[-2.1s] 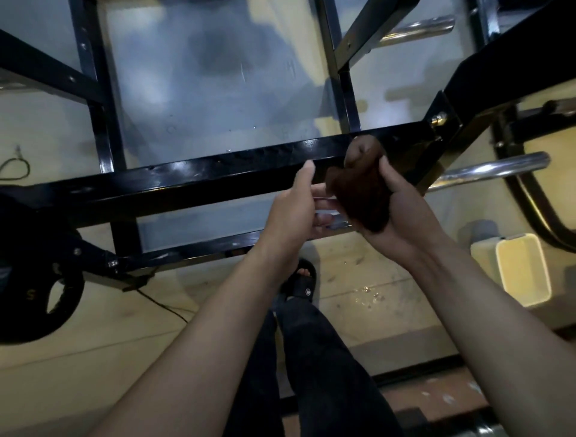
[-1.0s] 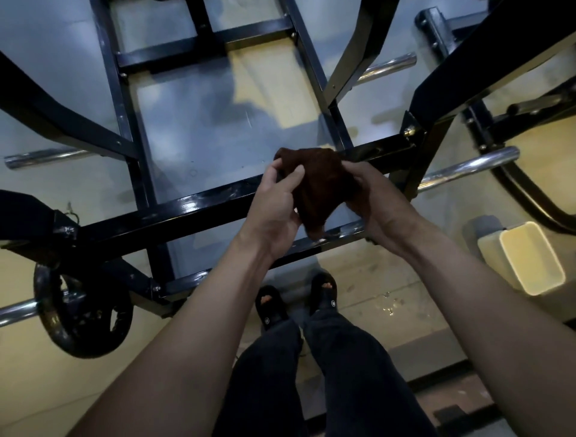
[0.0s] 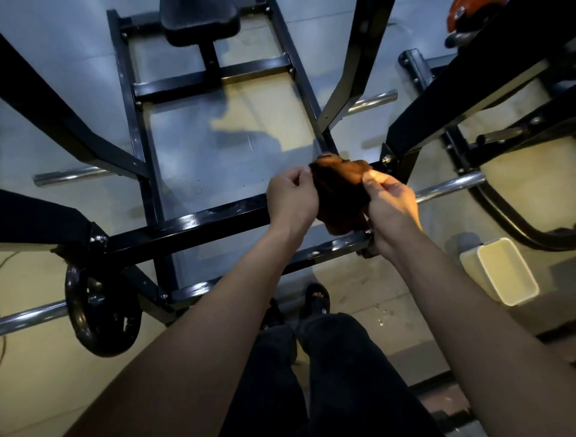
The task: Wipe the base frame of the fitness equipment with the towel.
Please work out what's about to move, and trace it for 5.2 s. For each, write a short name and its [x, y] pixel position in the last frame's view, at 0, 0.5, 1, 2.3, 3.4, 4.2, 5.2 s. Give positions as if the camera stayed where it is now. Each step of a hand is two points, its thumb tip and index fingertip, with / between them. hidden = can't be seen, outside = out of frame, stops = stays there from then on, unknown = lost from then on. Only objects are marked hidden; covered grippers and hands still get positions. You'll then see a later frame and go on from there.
brown towel: [340, 191] [332, 147] [291, 53] [290, 98] [303, 79] [295, 125] [288, 201]
left hand: [302, 168]/[313, 186] [339, 80]/[334, 90] [281, 26]/[253, 34] [251, 41]/[264, 62] [259, 55]/[261, 61] [295, 56]/[296, 84] [285, 212]/[272, 185]
right hand: [366, 176]/[358, 176] [370, 120]/[383, 109] outside [298, 30]/[299, 24] outside/[359, 13] [319, 78]/[296, 57] [296, 215]/[289, 176]

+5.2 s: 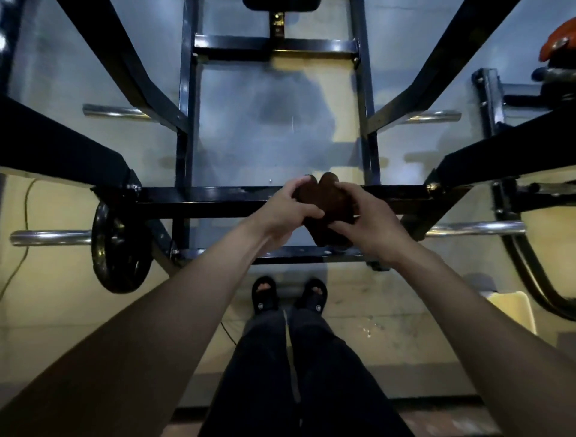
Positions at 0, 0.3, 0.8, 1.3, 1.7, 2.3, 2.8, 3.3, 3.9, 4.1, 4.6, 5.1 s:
brown towel: [326, 207] [330, 227] [345, 218] [345, 212] [370, 207] [372, 182] [337, 184] [347, 194] [375, 177] [351, 187] [380, 186] [404, 182]
left hand: [320, 218]/[314, 185] [329, 240]/[325, 229] [341, 225]/[338, 215] [346, 219]/[335, 207] [335, 207]/[341, 197] [322, 206]/[308, 190] stops
right hand: [330, 225]/[334, 182] [327, 220]/[337, 212] [345, 211]/[341, 214] [357, 207]/[360, 191] [364, 197]/[365, 196] [362, 182]/[373, 170] [332, 193]/[336, 175] [346, 207]/[346, 186] [369, 179]/[375, 168] [350, 199]/[351, 181] [380, 201]/[380, 177] [407, 193]/[408, 173]

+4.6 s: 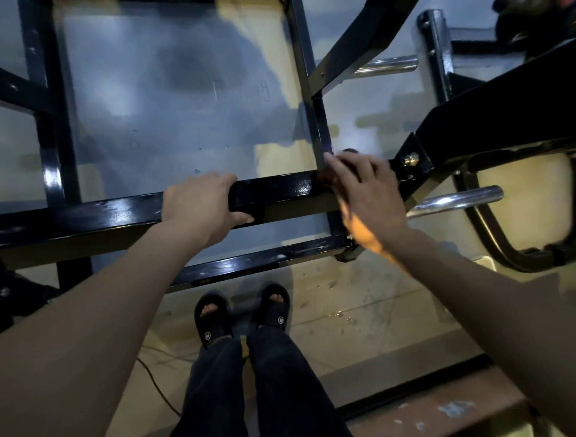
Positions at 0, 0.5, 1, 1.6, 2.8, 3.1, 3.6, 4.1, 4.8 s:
brown towel: [338, 169] [372, 159] [350, 158] [274, 179] [220, 190] [249, 175] [219, 185] [177, 207] [150, 199]
left hand: [256, 210]/[233, 190] [257, 210]/[231, 189] [256, 209]/[230, 189] [255, 212]/[227, 193] [201, 224]/[167, 196] [203, 226]/[166, 201] [182, 241]/[138, 179] [131, 238]/[89, 215] [131, 236]/[91, 214]
right hand: [341, 191]/[337, 155] [378, 175]/[376, 144] [350, 171]/[348, 147] [278, 197]/[271, 171] [206, 209]/[206, 183] [239, 183]/[252, 148] [203, 200]/[216, 165] [175, 229]/[170, 188] [148, 215]/[141, 178]

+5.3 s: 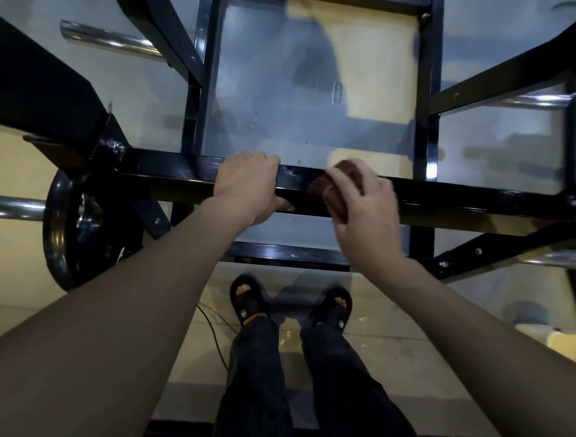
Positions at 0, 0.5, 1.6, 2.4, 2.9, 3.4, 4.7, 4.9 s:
brown towel: [335, 187] [363, 170] [338, 174] [313, 167] [278, 166] [245, 176] [228, 152] [183, 173]
left hand: [298, 202]/[271, 174] [297, 202]/[271, 172] [273, 206]/[237, 160] [264, 197]/[234, 168] [243, 196]/[197, 151] [109, 140]/[73, 147] [119, 143]/[86, 153] [117, 144]/[83, 154]
right hand: [333, 208]/[333, 170] [353, 179]/[368, 150] [329, 182]/[338, 155] [311, 178]/[315, 148] [271, 178]/[275, 142] [249, 198]/[240, 151] [231, 166]/[233, 132] [191, 194]/[169, 143]

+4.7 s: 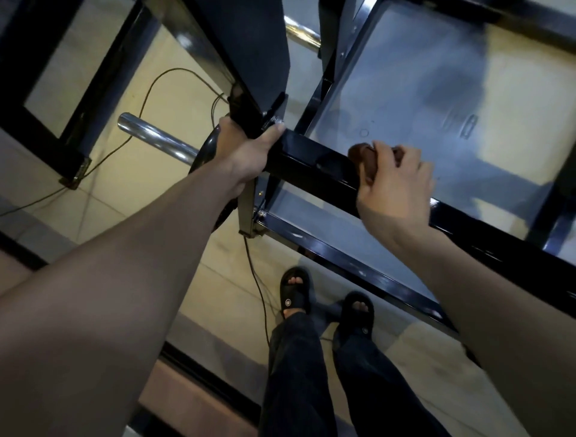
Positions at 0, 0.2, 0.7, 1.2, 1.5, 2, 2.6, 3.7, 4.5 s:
brown towel: [370, 159] [326, 166] [334, 163] [333, 139] [323, 149] [307, 133] [338, 166] [497, 234] outside
left hand: [284, 122]/[250, 120] [282, 122]/[248, 120] [282, 121]/[247, 120] [282, 121]/[246, 122] [283, 123]/[246, 123] [287, 105]/[247, 121] [284, 113]/[246, 123] [297, 190]/[283, 192] [422, 251]/[422, 252]
right hand: [367, 174]/[382, 142] [324, 187]/[327, 136] [335, 180]/[339, 135] [335, 154]/[347, 116] [327, 159]/[334, 125] [308, 149]/[315, 121] [337, 193]/[343, 146] [483, 258]/[508, 215] outside

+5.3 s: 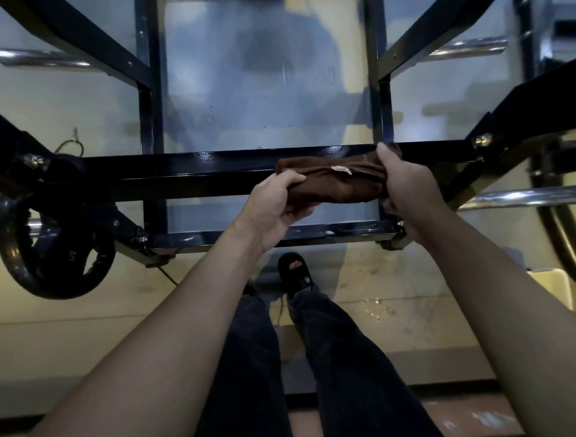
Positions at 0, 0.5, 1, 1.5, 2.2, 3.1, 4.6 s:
brown towel: [335, 178] [312, 172] [341, 135] [294, 155] [322, 150] [298, 145] [383, 166]
left hand: [304, 178]/[308, 175] [299, 141]/[304, 146] [251, 154]/[254, 146] [244, 180]/[225, 135] [216, 189]/[190, 162] [301, 180]/[283, 146] [304, 174]/[288, 149]
right hand: [379, 142]/[369, 171] [312, 165]/[307, 166] [341, 152]/[347, 121] [275, 171]/[300, 132] [301, 160]/[331, 132] [302, 154]/[307, 136] [390, 193]/[397, 130]

